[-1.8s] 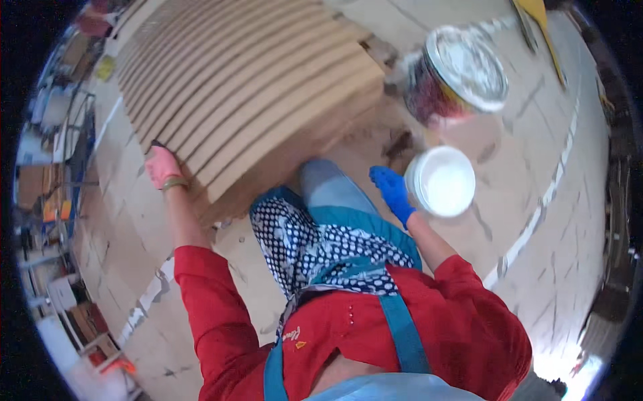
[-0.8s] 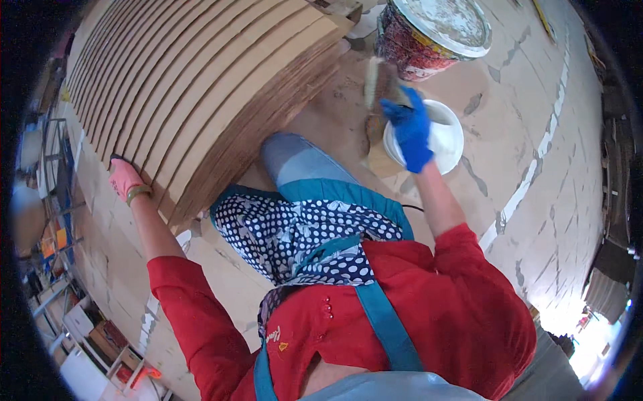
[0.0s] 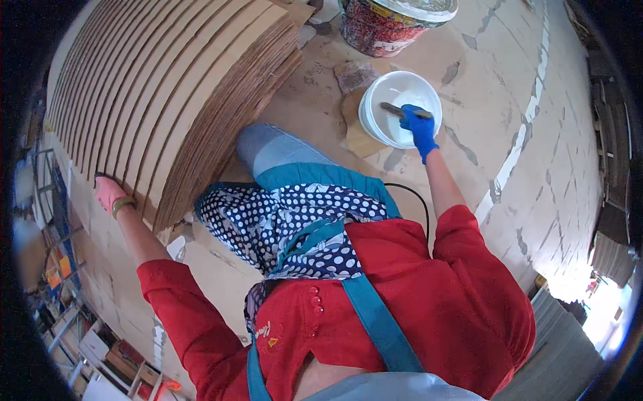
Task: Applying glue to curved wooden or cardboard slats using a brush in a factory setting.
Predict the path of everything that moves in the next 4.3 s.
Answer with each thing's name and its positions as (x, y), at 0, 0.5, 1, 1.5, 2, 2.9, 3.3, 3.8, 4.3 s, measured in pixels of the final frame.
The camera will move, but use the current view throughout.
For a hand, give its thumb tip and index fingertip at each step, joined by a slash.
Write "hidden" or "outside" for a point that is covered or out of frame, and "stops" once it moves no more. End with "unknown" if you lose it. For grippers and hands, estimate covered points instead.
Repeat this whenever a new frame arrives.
wide wooden-handled glue brush: (401, 111) (447, 112) (429, 118) (195, 38) (112, 64) (107, 82) (72, 82) (56, 86) (101, 146)
left hand: (98, 176)/(102, 194) (99, 173)/(107, 186) (98, 171)/(107, 176) (85, 160)/(95, 168) (84, 159)/(93, 167) (83, 168)/(91, 179) unknown
right hand: (406, 110)/(405, 107) (459, 114)/(450, 115) (422, 131)/(423, 118) (229, 41)/(212, 26) (98, 58)/(109, 54) (85, 82)/(96, 73) (65, 85)/(72, 78) (49, 92)/(58, 76) (98, 135)/(103, 130)

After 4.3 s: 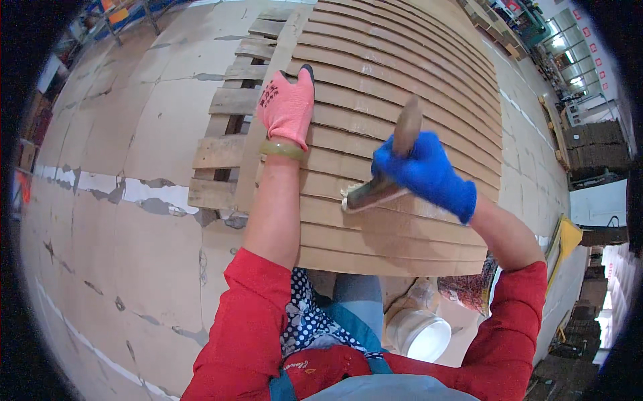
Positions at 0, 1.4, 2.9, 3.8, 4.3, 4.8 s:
wide wooden-handled glue brush: (390, 172) (453, 155) (488, 64) (478, 86) (493, 190) (467, 186)
right hand: (384, 138)/(386, 143) (455, 134)/(455, 139) (499, 53)/(492, 57) (488, 67)/(480, 72) (506, 186)/(498, 170) (468, 186)/(463, 184)

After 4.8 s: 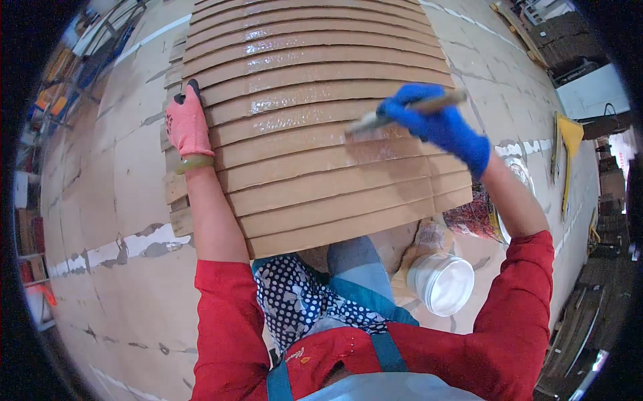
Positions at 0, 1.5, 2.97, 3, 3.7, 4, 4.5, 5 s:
wide wooden-handled glue brush: (394, 113) outside outside outside (306, 139) (272, 39) (294, 158) (315, 259)
right hand: (394, 113)/(390, 113) outside outside outside (286, 121)/(294, 121) (255, 24)/(270, 19) (279, 151)/(285, 153) (314, 261)/(316, 259)

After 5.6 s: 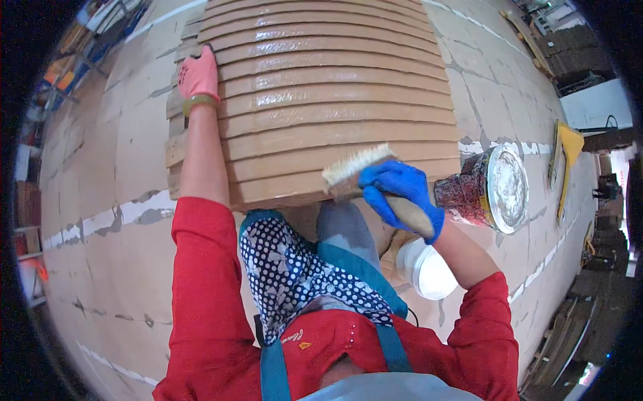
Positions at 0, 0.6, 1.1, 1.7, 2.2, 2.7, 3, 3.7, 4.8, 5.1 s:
wide wooden-handled glue brush: (374, 183) (420, 101) outside (409, 157) (468, 257) (444, 268) (444, 267) (435, 264) (486, 229) (375, 153)
left hand: (207, 47)/(195, 60) (205, 51)/(191, 65) (220, 40)/(202, 53) (193, 56)/(187, 70) (202, 110)/(199, 124) (193, 109)/(176, 118) (194, 103)/(178, 118) (191, 104)/(174, 119) (204, 110)/(184, 119) (210, 108)/(194, 119)
right hand: (375, 185)/(373, 186) (433, 86)/(426, 84) outside (415, 151)/(410, 151) (478, 264)/(479, 258) (445, 270)/(447, 268) (444, 268)/(443, 268) (436, 265)/(436, 263) (498, 240)/(491, 232) (383, 141)/(375, 142)

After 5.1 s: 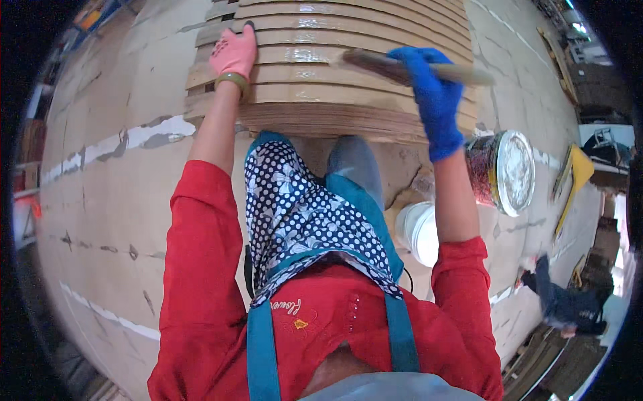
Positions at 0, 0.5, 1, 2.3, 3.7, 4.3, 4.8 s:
wide wooden-handled glue brush: (402, 69) outside (343, 65) (381, 50) (443, 98) (446, 6) (445, 63)
right hand: (410, 59)/(403, 60) outside (343, 50)/(345, 53) (382, 50)/(381, 49) (455, 103)/(454, 88) outside (452, 58)/(446, 55)

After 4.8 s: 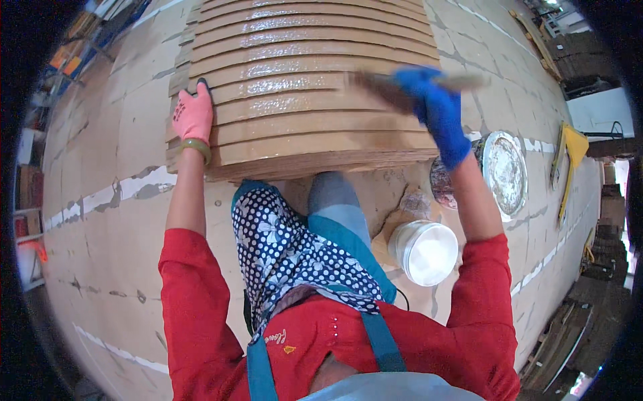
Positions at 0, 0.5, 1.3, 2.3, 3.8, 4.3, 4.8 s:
wide wooden-handled glue brush: (402, 88) (369, 141) (328, 148) (430, 206) (419, 205) stops
fanned batch of cardboard sheets: (311, 30) (311, 30) (311, 30) (311, 30) (324, 46) (322, 57) (320, 56)
left hand: (201, 83)/(184, 95) (202, 82)/(187, 94) (204, 80)/(191, 94) (208, 86)/(195, 91) (182, 145)/(178, 132) (176, 128)/(174, 130) (188, 120)/(183, 127)
right hand: (410, 80)/(403, 77) (373, 137)/(370, 136) (336, 146)/(335, 146) (435, 201)/(434, 201) (452, 130)/(447, 109) (449, 113)/(444, 122) (452, 111)/(449, 117)

